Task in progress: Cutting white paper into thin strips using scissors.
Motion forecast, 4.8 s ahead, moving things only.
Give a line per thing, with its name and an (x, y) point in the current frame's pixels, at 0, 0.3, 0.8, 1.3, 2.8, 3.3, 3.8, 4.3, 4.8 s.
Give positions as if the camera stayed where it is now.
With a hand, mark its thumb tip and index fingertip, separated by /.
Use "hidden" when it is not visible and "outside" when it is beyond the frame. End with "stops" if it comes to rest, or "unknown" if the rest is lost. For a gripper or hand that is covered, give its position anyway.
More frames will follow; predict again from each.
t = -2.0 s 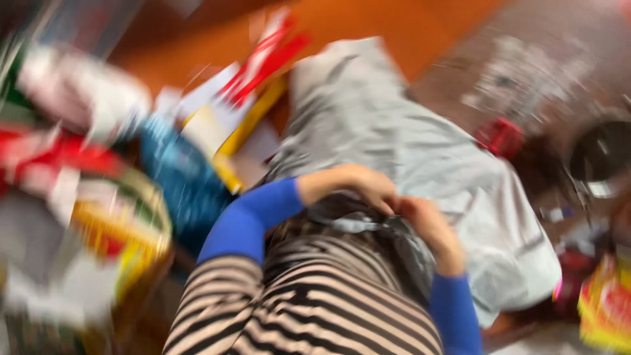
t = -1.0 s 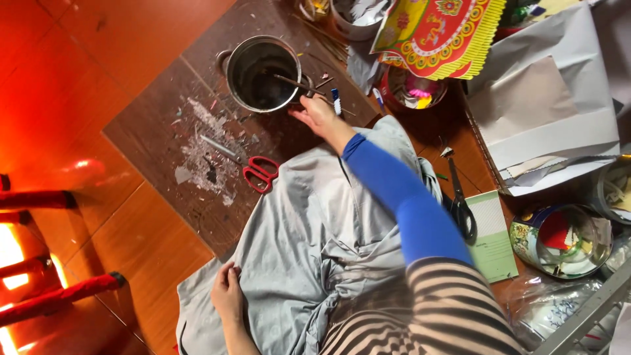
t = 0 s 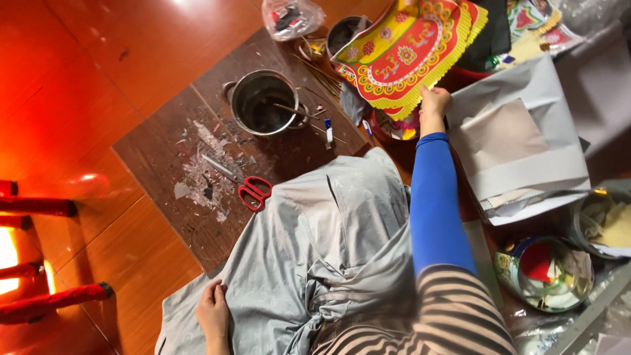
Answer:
red-handled scissors: (244, 185) (244, 185) (244, 185) (240, 195) (303, 183) stops
yellow and red curved decorative paper: (409, 54) (414, 46) (175, 261) (199, 244) (182, 271) (202, 146) (206, 288) (230, 257) (329, 158)
red rectangular decorative paper with yellow fringe: hidden hidden hidden hidden hidden (174, 222) (176, 350) (215, 321) (225, 257)
left hand: (217, 285)/(219, 280) (214, 286)/(218, 280) (153, 321)/(175, 278) (180, 299)/(165, 287) (144, 314)/(141, 292) (108, 344)/(117, 309) outside/(101, 341) (210, 338)/(163, 311) (181, 324)/(173, 304)
right hand: (422, 83)/(427, 87) (425, 51)/(424, 38) (229, 255)/(217, 249) (254, 217)/(247, 210) (197, 279)/(174, 263) (259, 216)/(246, 193) (269, 314)/(240, 308) (265, 287)/(259, 284) (362, 148)/(362, 145)

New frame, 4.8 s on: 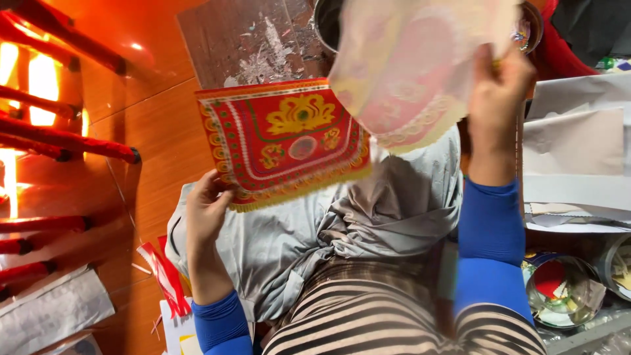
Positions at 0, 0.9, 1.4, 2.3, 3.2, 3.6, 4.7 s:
yellow and red curved decorative paper: (419, 69) (546, 33) (417, 171) (360, 230) (335, 126) (352, 152) (507, 149)
red rectangular decorative paper with yellow fringe: (286, 143) (418, 70) (449, 72) (336, 127) (299, 127) (293, 150) (233, 133)
left hand: (234, 188)/(231, 169) (345, 115)/(336, 104) (390, 83)/(401, 59) (324, 152)/(324, 153) (294, 151)/(291, 144) (291, 167)/(293, 160) (171, 147)/(161, 130)
right hand: (481, 41)/(477, 43) outside/(630, 17) (440, 238)/(418, 215) (358, 160)/(346, 143) (319, 189)/(316, 153) (315, 168)/(322, 165) (452, 165)/(457, 156)

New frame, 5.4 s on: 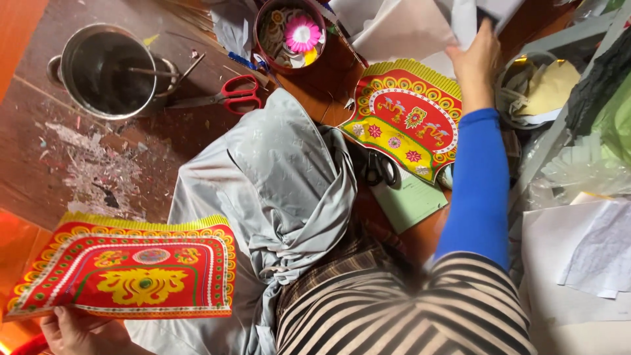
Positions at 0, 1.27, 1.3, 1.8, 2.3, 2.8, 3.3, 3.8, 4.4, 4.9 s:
red rectangular decorative paper with yellow fringe: (133, 268) (144, 274) (144, 276) (142, 283) (177, 284) (91, 255) (95, 184) (92, 206) stops
stack of large white paper sheets: (424, 28) (419, 40) stops
left hand: (57, 306)/(44, 291) (79, 307)/(68, 294) (79, 308)/(68, 295) (69, 329)/(60, 312) (167, 346)/(177, 336) (136, 304)/(126, 296) (84, 275)/(95, 258) (134, 258)/(133, 252) (231, 288)/(233, 276) (184, 315)/(187, 301)
right hand: (449, 47)/(482, 24) (460, 59)/(464, 64) (463, 55)/(468, 57) (363, 105)/(370, 80) (222, 271)/(168, 266) (122, 207)/(100, 207) (149, 121)/(149, 121) (230, 86)/(237, 71) (253, 68)/(259, 59) (417, 50)/(419, 48)

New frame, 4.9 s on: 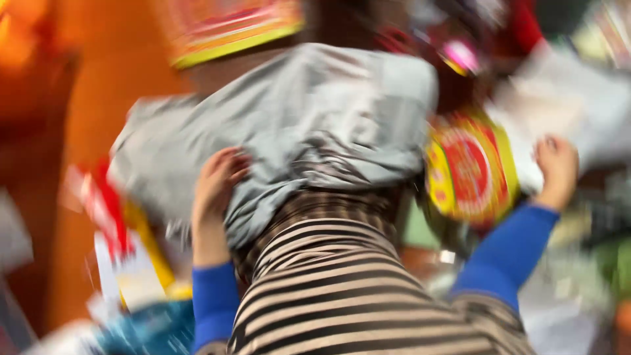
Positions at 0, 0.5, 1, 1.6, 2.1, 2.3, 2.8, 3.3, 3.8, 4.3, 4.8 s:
wide white paper strip: hidden (548, 150) (606, 166) (261, 152) (186, 153) (190, 154) (200, 145) stops
left hand: (229, 157)/(237, 150) (233, 164)/(241, 159) (240, 163)/(245, 157) (266, 163)/(279, 162) (189, 146)/(204, 145) (194, 144)/(207, 143) (199, 136)/(210, 133) (199, 136)/(215, 135) stops
right hand: (539, 139)/(539, 140) (565, 175)/(582, 172) (608, 160)/(609, 163) (267, 110)/(256, 97) (391, 63)/(399, 55) (387, 66)/(397, 47) (387, 67)/(399, 57) (394, 68)/(400, 60) stops

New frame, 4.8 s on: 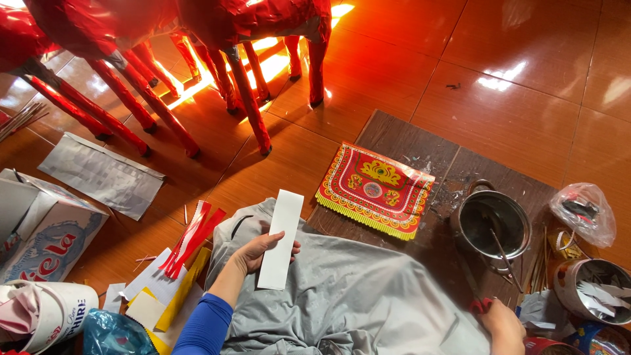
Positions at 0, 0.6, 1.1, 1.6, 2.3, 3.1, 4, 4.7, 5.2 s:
red-handled scissors: (478, 301) (478, 301) (478, 301) (478, 301) (479, 302) outside outside (218, 349) (224, 344)
wide white paper strip: (280, 240) (281, 240) (281, 240) (281, 239) (281, 239) (239, 204) (216, 227) (217, 224) (232, 240)
left hand: (284, 231)/(294, 237) (285, 231)/(295, 239) (284, 231)/(295, 238) (284, 231)/(295, 237) (285, 232)/(295, 237) (235, 199)/(267, 195) (209, 217)/(248, 217) (214, 217)/(249, 219) (226, 234)/(261, 236)
right hand: (478, 311)/(489, 305) (476, 309)/(490, 304) (477, 310)/(490, 305) (474, 307)/(487, 306) (478, 309)/(489, 302) (370, 338)/(368, 309) (247, 345)/(258, 318) (253, 331)/(261, 321) (259, 325)/(262, 317)

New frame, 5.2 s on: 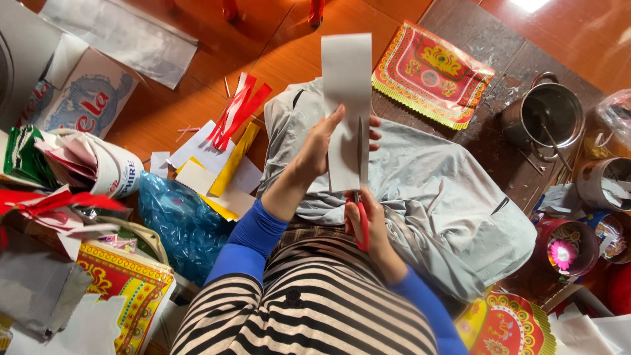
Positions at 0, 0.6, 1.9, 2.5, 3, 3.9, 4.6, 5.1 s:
red-handled scissors: (359, 197) (359, 196) (365, 193) (355, 196) (351, 183) (334, 208) (337, 206) (348, 200)
wide white paper strip: (347, 111) (342, 143) (349, 185) (333, 192) (325, 192) stops
thin white paper strip: hidden hidden hidden hidden (275, 139) (283, 139) (291, 176) (324, 154)
left hand: (340, 105)/(370, 113) (335, 102)/(368, 112) (345, 125)/(367, 107) (315, 119)/(347, 112) (269, 112)/(260, 93) (292, 133)/(298, 128) (311, 156)/(323, 146) (335, 162)/(333, 177)
right hand: (346, 202)/(344, 197) (346, 205)/(344, 197) (351, 195)/(351, 183) (337, 201)/(335, 192) (339, 187)/(348, 183) (346, 239)/(325, 216) (350, 230)/(327, 218) (375, 202)/(337, 213)

